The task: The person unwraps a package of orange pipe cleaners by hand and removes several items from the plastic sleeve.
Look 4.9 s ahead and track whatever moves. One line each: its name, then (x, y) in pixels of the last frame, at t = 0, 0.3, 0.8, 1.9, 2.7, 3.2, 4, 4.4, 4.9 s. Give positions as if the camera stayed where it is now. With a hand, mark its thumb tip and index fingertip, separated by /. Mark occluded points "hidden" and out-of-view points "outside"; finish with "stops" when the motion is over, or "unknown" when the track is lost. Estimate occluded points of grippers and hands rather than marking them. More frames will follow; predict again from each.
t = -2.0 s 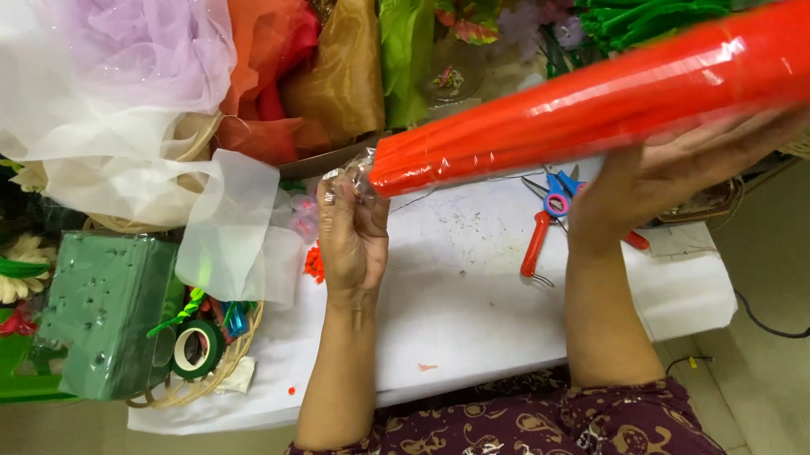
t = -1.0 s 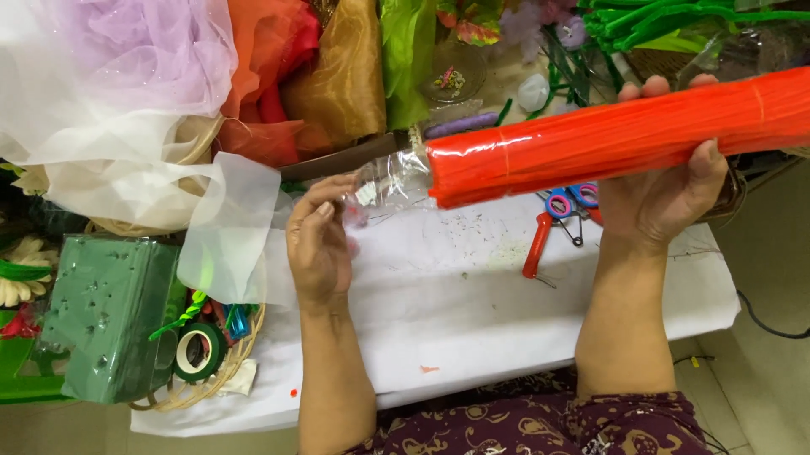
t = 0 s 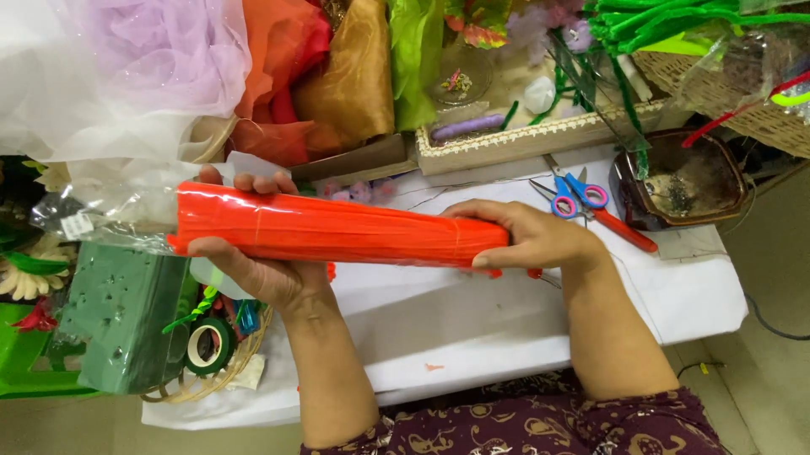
bundle of orange pipe cleaners in clear plastic sleeve: (344, 233) (359, 219) (346, 198) (358, 177) (399, 161) (399, 149) (428, 166) (424, 170) (418, 165)
left hand: (199, 240)/(205, 178) (264, 203)/(253, 161) (393, 197)/(378, 169) (420, 183)/(399, 150) (387, 155)/(391, 103) (434, 158)/(417, 116) (381, 138)/(389, 148) (377, 145)/(381, 141) (373, 144)/(383, 133)
right hand: (475, 272)/(445, 224) (478, 259)/(454, 211) (464, 247)/(447, 201) (472, 250)/(453, 202) (457, 254)/(449, 197) (456, 246)/(452, 188) (486, 239)/(478, 173) (482, 239)/(473, 175) (479, 234)/(474, 175)

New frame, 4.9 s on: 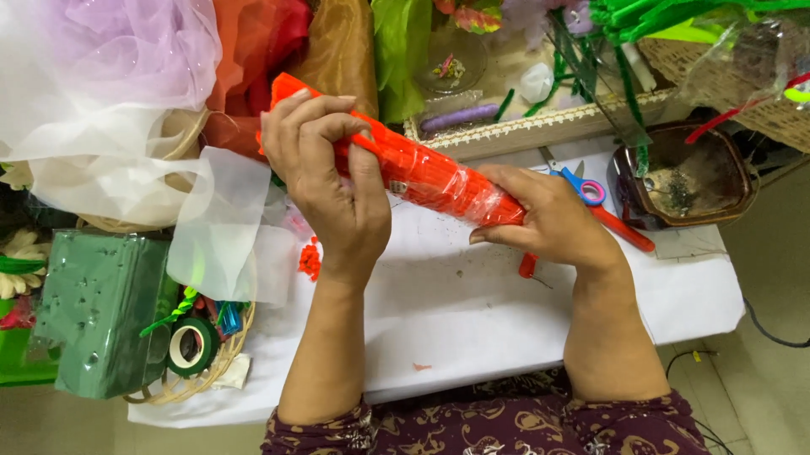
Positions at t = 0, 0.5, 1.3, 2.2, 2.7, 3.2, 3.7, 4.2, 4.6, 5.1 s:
bundle of orange pipe cleaners in clear plastic sleeve: (405, 167) (411, 169) (402, 199) (458, 203) (450, 212) (454, 217) (447, 234) (438, 242) (518, 201) (527, 60)
left hand: (352, 148)/(364, 136) (359, 149)/(374, 151) (310, 147)/(292, 116) (430, 179)/(436, 167) (404, 172)/(406, 171) (381, 168)/(387, 170) (369, 168)/(362, 137) (312, 197)/(325, 199) (344, 209)/(351, 213) (362, 175)/(359, 142)
right hand: (471, 238)/(467, 175) (481, 236)/(477, 172) (489, 289)/(465, 221) (445, 225)/(458, 146) (431, 239)/(441, 155) (441, 244)/(449, 162) (437, 269)/(430, 189) (437, 277)/(423, 195) (477, 208)/(470, 148) (489, 111)/(666, 7)

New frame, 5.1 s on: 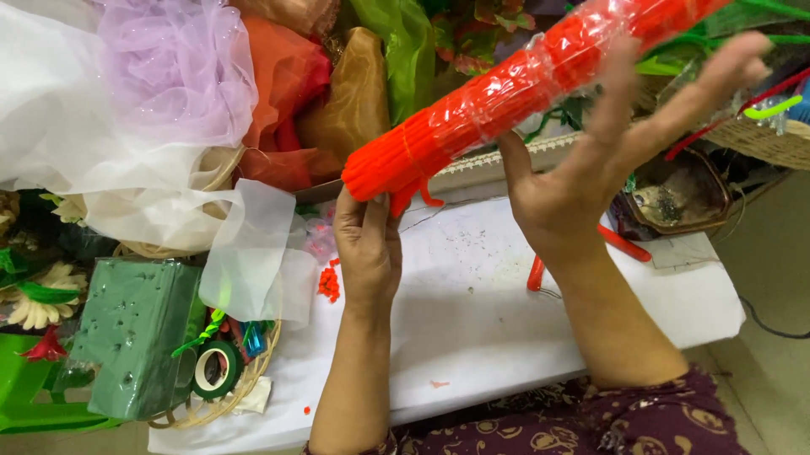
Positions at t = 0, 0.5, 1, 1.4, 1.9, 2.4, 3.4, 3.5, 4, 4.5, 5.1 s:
bundle of orange pipe cleaners in clear plastic sleeve: (519, 88) (552, 144) (556, 128) (571, 123) (578, 121) (589, 126) (608, 126) (607, 125) (610, 129) (615, 125) (603, 127)
left hand: (381, 191)/(378, 163) (379, 188)/(380, 176) (393, 209)/(404, 217) (422, 225)/(421, 219) (423, 215)/(431, 231) (440, 227)/(443, 244) (445, 228)/(460, 229) (447, 232)/(459, 231) (444, 227)/(438, 227) (450, 230)/(445, 225) (436, 217)/(442, 213)
right hand: (490, 131)/(623, 43) (496, 190)/(561, 93) (539, 146)/(544, 117) (546, 141)/(554, 123) (557, 132)/(568, 122) (584, 132)/(594, 111) (603, 123)/(603, 115) (601, 123)/(599, 117) (602, 129)/(598, 121) (603, 130)/(604, 119) (580, 135)/(589, 123)

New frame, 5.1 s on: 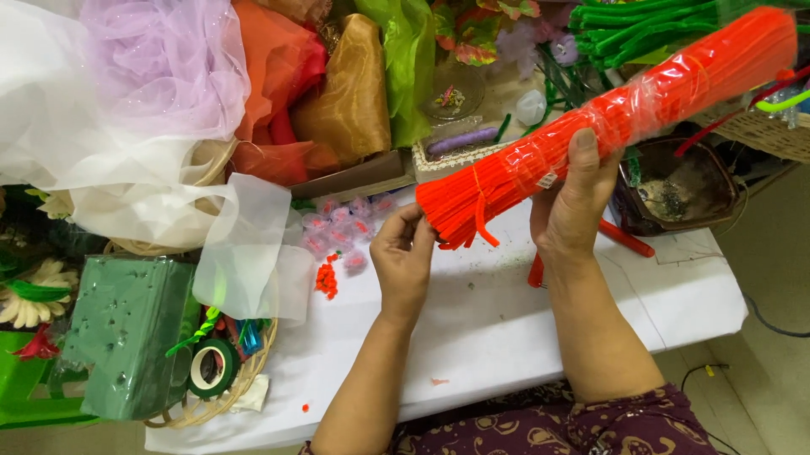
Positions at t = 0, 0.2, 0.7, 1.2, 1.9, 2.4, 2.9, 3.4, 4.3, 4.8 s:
bundle of orange pipe cleaners in clear plastic sleeve: (607, 121) (621, 123) (627, 121) (630, 125) (629, 119) (647, 121) (645, 123) (651, 120) (654, 119) (660, 120)
left hand: (434, 215)/(440, 210) (439, 223)/(444, 216) (452, 221)/(448, 206) (461, 222)/(460, 213) (447, 226)/(452, 235) (471, 241)/(471, 246) (476, 219)/(472, 215) (463, 222)/(461, 217) (471, 208)/(465, 193) (459, 195)/(450, 196)
right hand: (584, 129)/(593, 117) (593, 129)/(612, 113) (603, 123)/(614, 107) (616, 128)/(622, 112) (606, 127)/(611, 115) (638, 119)/(637, 113) (624, 139)/(609, 123) (624, 142)/(612, 122) (627, 134)/(628, 113) (606, 141)/(619, 119)

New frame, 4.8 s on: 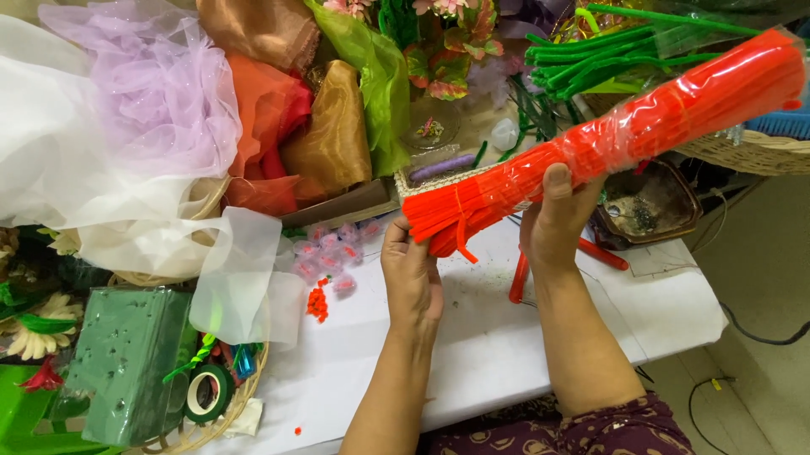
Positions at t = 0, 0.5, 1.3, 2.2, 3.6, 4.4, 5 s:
bundle of orange pipe cleaners in clear plastic sleeve: (605, 142) (595, 142) (579, 147) (587, 136) (616, 146) (647, 158) (620, 125)
left hand: (434, 216)/(427, 216) (442, 217)/(432, 208) (422, 218)/(416, 214) (453, 226)/(447, 215) (460, 240)/(460, 240) (487, 287)/(494, 287) (474, 238)/(483, 235)
right hand: (559, 162)/(571, 142) (566, 158)/(572, 138) (554, 161)/(563, 142) (551, 152)/(572, 129) (586, 163)/(602, 133) (668, 163)/(673, 108) (594, 149)/(563, 129)

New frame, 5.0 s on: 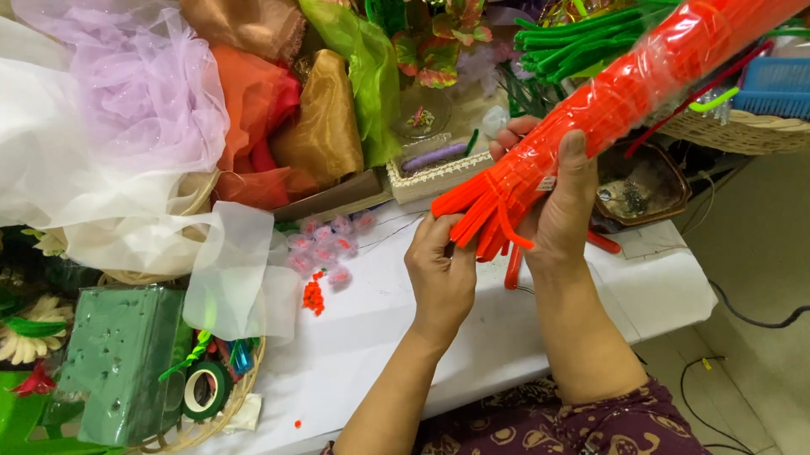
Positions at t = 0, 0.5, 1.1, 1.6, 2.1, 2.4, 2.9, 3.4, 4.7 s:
bundle of orange pipe cleaners in clear plastic sleeve: (607, 106) (595, 116) (606, 111) (587, 131) (590, 122) (601, 124) (592, 126) (584, 118) (651, 115)
left hand: (467, 225)/(476, 222) (455, 212)/(459, 203) (468, 216)/(468, 218) (450, 219)/(446, 218) (460, 217)/(466, 221) (456, 229)/(462, 234) (465, 235)/(473, 242) (470, 236)/(471, 231) (432, 274)/(429, 281)
right hand: (583, 130)/(552, 112) (565, 159)/(541, 118) (560, 153)/(541, 127) (539, 165)/(527, 134) (539, 162)/(524, 134) (533, 164)/(526, 134) (537, 170)/(524, 137) (528, 174)/(517, 132) (623, 140)/(598, 115)

